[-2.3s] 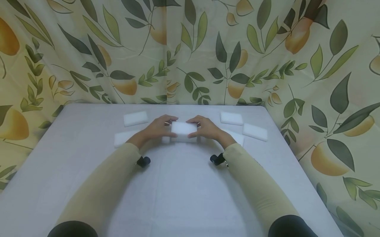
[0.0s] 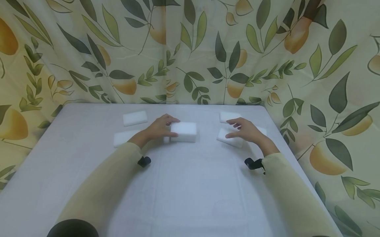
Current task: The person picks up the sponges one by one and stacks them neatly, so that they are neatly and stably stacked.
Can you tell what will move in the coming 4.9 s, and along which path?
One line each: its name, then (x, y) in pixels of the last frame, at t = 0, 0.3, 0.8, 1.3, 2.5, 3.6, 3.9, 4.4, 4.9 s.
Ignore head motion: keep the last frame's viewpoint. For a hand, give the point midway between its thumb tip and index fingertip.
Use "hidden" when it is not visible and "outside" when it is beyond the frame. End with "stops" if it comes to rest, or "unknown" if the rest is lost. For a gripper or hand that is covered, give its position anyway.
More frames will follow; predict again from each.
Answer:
white rectangular sponge: (230, 138) (230, 138) (230, 137) (230, 137) (230, 137) (228, 135) (227, 132) (224, 129) (221, 126)
right hand: (233, 129) (237, 133) (238, 136) (238, 137) (238, 137) (236, 134) (235, 132) (232, 128) (228, 126)

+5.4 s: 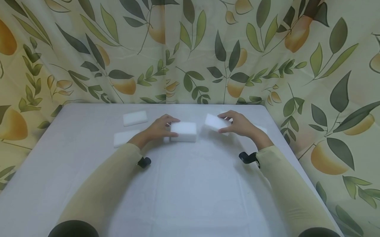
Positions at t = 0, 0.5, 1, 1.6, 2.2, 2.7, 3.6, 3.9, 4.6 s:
white rectangular sponge: (217, 123) (213, 121) (208, 119) (203, 119) (198, 120) (193, 120) (188, 122) (187, 122) (184, 124)
right hand: (225, 123) (222, 122) (217, 120) (212, 120) (207, 120) (202, 121) (197, 122) (196, 123) (193, 124)

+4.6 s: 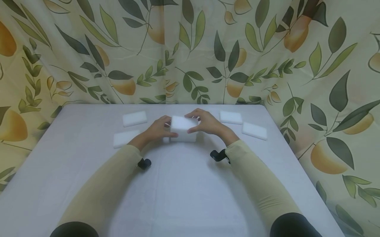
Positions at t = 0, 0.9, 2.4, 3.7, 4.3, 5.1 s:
right hand: (193, 124) (192, 125) (191, 126) (212, 122) (238, 119) (262, 124)

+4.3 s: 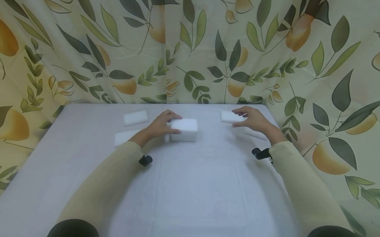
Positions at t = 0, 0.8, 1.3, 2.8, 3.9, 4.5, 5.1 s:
white rectangular sponge: (255, 133) (255, 133) (255, 133) (256, 131) (253, 130) (248, 130) (244, 126)
right hand: (239, 118) (263, 124) (266, 128) (266, 132) (263, 131) (258, 130) (254, 127)

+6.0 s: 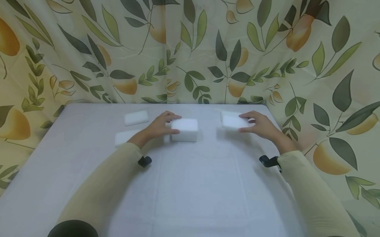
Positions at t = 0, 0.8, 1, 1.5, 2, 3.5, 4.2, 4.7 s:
white rectangular sponge: (236, 122) (225, 119) (221, 118) (212, 117) (206, 117) (189, 117) (186, 119) (184, 120)
right hand: (246, 123) (235, 120) (231, 119) (223, 118) (217, 117) (200, 118) (196, 120) (195, 121)

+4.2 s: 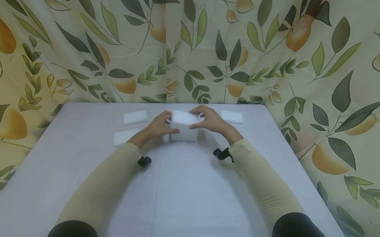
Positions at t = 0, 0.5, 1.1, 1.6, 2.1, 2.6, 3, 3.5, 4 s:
right hand: (196, 120) (195, 121) (194, 122) (194, 122) (194, 122) (197, 121) (206, 120) (223, 114) (237, 112)

